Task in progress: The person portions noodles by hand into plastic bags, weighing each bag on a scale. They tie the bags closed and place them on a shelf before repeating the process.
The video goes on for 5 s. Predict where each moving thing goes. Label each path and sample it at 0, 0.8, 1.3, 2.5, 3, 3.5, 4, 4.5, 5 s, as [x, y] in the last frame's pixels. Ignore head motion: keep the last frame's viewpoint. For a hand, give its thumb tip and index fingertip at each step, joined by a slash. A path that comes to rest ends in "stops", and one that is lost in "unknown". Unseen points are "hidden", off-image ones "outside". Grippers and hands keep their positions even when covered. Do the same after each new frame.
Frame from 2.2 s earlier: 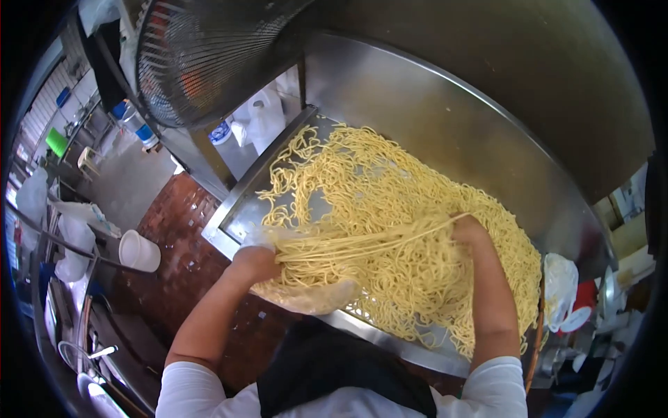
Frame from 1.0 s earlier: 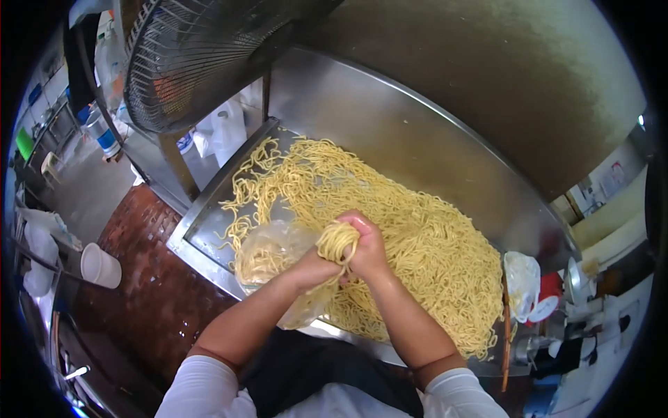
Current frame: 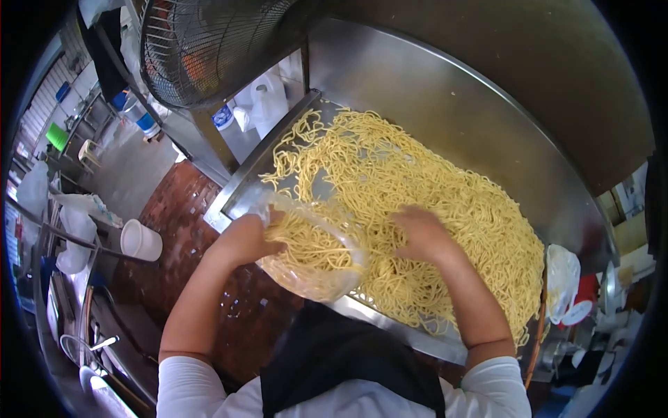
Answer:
clear plastic bag of noodles: [311, 256] [322, 261] [316, 253] [335, 272] [524, 369] [622, 324] [621, 300] [620, 287] [617, 295]
left hand: [281, 240]/[274, 215] [348, 233]/[337, 242] [286, 237]/[270, 235] [318, 254]/[330, 261] unknown
right hand: [399, 251]/[395, 214] [379, 264]/[394, 267] [444, 213]/[451, 224] [492, 370]/[494, 360] [516, 376]/[518, 364] [551, 373]/[552, 362] unknown

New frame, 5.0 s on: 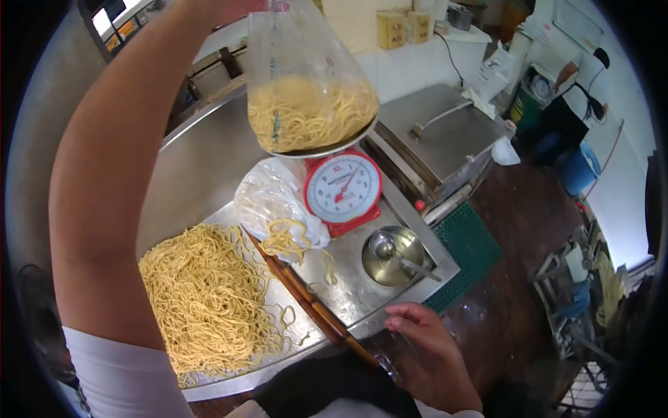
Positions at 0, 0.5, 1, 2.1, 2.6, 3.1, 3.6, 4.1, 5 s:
handful of yellow noodles: hidden hidden hidden [124, 343] [70, 326] [47, 322] [113, 324] [141, 326] [112, 319]
left hand: outside outside/[277, 13] [161, 208]/[161, 194] [130, 344]/[128, 340] [56, 317]/[56, 311] unknown
right hand: [395, 320]/[390, 310] [389, 326]/[383, 316] [349, 335]/[344, 324] [205, 376]/[210, 368] [117, 344]/[117, 333] [71, 346]/[75, 340] [114, 306]/[115, 307] [114, 303]/[116, 293] [96, 297]/[100, 300]

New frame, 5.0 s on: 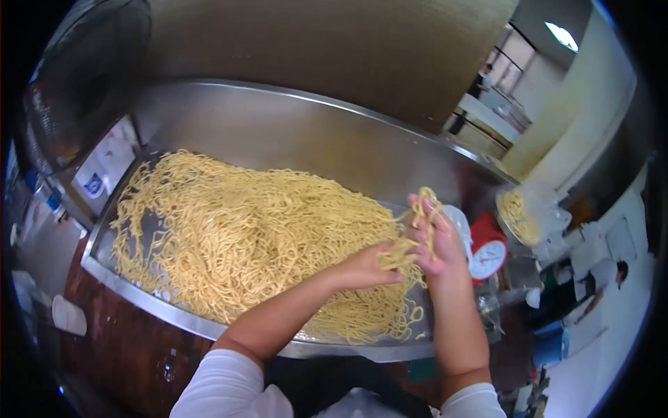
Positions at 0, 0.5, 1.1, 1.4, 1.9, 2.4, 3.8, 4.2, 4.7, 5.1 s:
clear plastic bag of noodles: [528, 215] [528, 215] [533, 225] [528, 218] [529, 218] [526, 223] [394, 273] [269, 329] [276, 328] [279, 320]
handful of yellow noodles: [414, 230] [516, 242] [589, 200] [550, 198] hidden hidden hidden hidden hidden hidden
left hand: [405, 267]/[407, 230] [500, 214]/[492, 216] [548, 200]/[555, 189] [542, 181]/[540, 182] [541, 180]/[538, 180] [541, 204]/[543, 198] [332, 348]/[292, 293] [282, 332]/[247, 299] [275, 315]/[276, 303] [272, 318]/[258, 308]
right hand: [431, 200]/[412, 200] [512, 239]/[508, 236] [599, 191]/[596, 189] [551, 201]/[549, 201] [558, 204]/[565, 191] [558, 198]/[551, 200] [507, 161]/[500, 160] [240, 342]/[244, 345] [293, 336]/[282, 309] [271, 311]/[268, 303]

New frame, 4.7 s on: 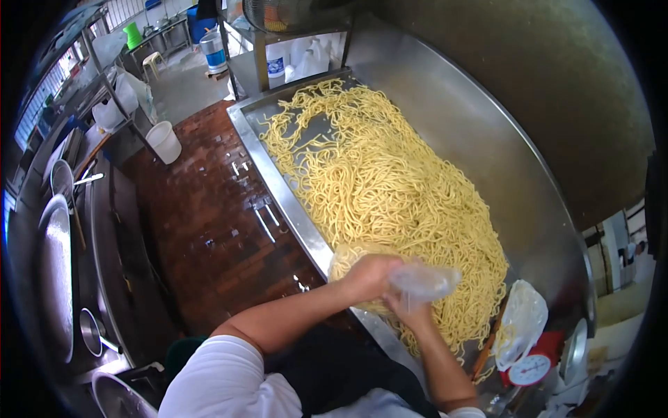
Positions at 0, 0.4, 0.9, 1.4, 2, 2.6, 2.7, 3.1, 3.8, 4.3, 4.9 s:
clear plastic bag of noodles: [367, 280] [371, 275] [374, 283] [369, 281] [366, 280] [371, 277] [381, 287] [385, 275] [386, 277] [391, 279] [388, 275]
left hand: [393, 266]/[400, 258] [382, 267]/[378, 252] [400, 254]/[389, 230] [378, 264]/[381, 245] [378, 268]/[384, 248] [381, 267]/[383, 247] [384, 268]/[383, 247] [376, 273]/[368, 279] [376, 264]/[389, 245] [375, 266]/[377, 260] [373, 268]/[372, 273]
right hand: [384, 296]/[397, 267] [378, 263]/[381, 255] [392, 233]/[386, 234] [409, 253]/[401, 251] [385, 263]/[371, 268] [380, 286]/[378, 266] [391, 276]/[394, 266] [367, 295]/[370, 300] [390, 254]/[384, 253] [382, 267]/[393, 244] [385, 273]/[387, 269]

